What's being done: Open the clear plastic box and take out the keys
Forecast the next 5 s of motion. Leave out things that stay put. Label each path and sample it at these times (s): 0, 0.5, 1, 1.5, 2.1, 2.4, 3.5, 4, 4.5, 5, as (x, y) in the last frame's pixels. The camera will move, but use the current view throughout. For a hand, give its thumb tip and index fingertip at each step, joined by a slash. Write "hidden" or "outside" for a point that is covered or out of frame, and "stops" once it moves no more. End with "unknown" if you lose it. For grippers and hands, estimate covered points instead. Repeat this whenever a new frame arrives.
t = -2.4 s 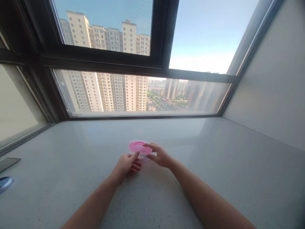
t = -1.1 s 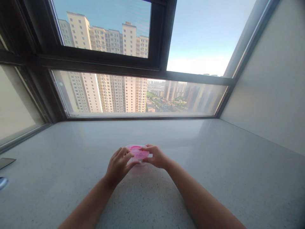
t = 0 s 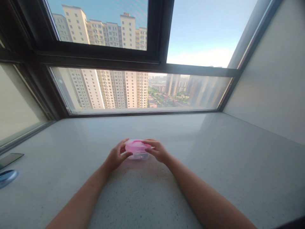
clear plastic box with pink handle: (138, 151) (139, 150) (140, 149) (142, 149) (142, 149) (141, 149) (141, 150) (145, 146) (150, 143) (150, 142)
pink oval tray: (138, 147) (139, 146) (139, 145) (140, 146) (140, 144) (141, 147) (137, 146) (124, 146) (131, 150) (130, 155)
bunch of small dark and metallic keys: hidden (143, 154) (143, 154) (143, 154) (143, 154) (143, 154) (143, 154) (146, 152) (150, 148) (147, 148)
left hand: (132, 152)/(129, 139) (133, 154)/(130, 140) (134, 152)/(130, 145) (135, 155)/(135, 146) (133, 149)/(137, 149) (133, 149)/(137, 149) (127, 143)/(130, 143) (118, 146)/(115, 147) (121, 157)/(127, 151) (128, 153)/(129, 149)
right hand: (145, 150)/(141, 142) (148, 140)/(145, 138) (148, 141)/(145, 138) (152, 136)/(148, 142) (152, 137)/(149, 143) (152, 137)/(148, 142) (149, 139)/(146, 142) (153, 137)/(151, 141) (157, 134)/(155, 136) (160, 135)/(161, 130)

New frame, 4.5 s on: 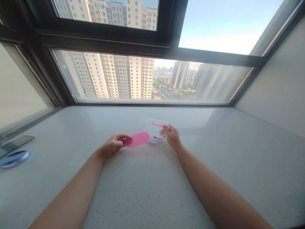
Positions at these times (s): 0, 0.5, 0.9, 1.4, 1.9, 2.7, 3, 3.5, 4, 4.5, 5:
clear plastic box with pink handle: (156, 134) (156, 133) (156, 133) (154, 136) (151, 137) (152, 127) (147, 131) (144, 133) (145, 132) (152, 125) (140, 133)
pink oval tray: (137, 139) (136, 145) (137, 148) (135, 150) stops
bunch of small dark and metallic keys: (157, 139) (154, 138) (155, 138) (152, 140) (148, 142) (148, 131) (145, 134) (146, 142) stops
left hand: (126, 146)/(132, 140) (133, 142)/(134, 138) (135, 146)/(141, 134) (142, 148)/(145, 135) (141, 143)/(138, 138) (142, 147)/(136, 129) (141, 147)/(140, 136) (141, 147)/(143, 143) (141, 146)/(139, 144) (139, 142)/(140, 133) (145, 146)/(149, 143)
right hand: (164, 125)/(161, 128) (167, 126)/(168, 121) (168, 125)/(168, 121) (160, 130)/(160, 127) (154, 134)/(156, 140) (152, 134)/(154, 133) (150, 137)/(153, 128) (150, 139)/(151, 127) (153, 135)/(153, 124) (157, 129)/(160, 125) (148, 140)/(149, 129)

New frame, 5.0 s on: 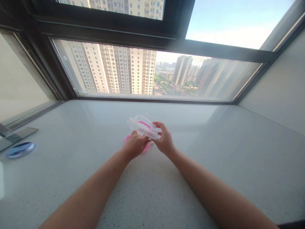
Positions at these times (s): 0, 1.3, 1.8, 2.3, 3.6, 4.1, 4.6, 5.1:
clear plastic box with pink handle: (144, 128) (163, 120) (164, 120) (162, 123) (127, 115) stops
bunch of small dark and metallic keys: (149, 137) (149, 137) (149, 137) (149, 137) (149, 137) (149, 137) (139, 134) (124, 132)
left hand: (149, 140)/(153, 138) (129, 129)/(129, 128) (129, 129)/(129, 127) (131, 129)/(132, 128) (138, 134)/(140, 134) (142, 140)/(140, 139) (127, 130)/(128, 130) (116, 126)/(116, 124)
right hand: (152, 135)/(153, 124) (168, 121)/(172, 121) (171, 121)/(171, 119) (169, 122)/(172, 112) (136, 117)/(128, 110) (152, 121)/(152, 117) (143, 126)/(140, 124) (126, 122)/(123, 124)

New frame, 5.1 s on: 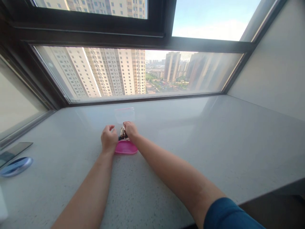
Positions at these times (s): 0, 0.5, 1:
pink oval tray: (126, 148) (126, 148) (116, 146)
left hand: (114, 129)/(115, 126) (132, 131)/(131, 129) (141, 142)/(140, 135)
right hand: (125, 123)/(122, 125) (145, 124)/(144, 125) (157, 128)/(155, 127)

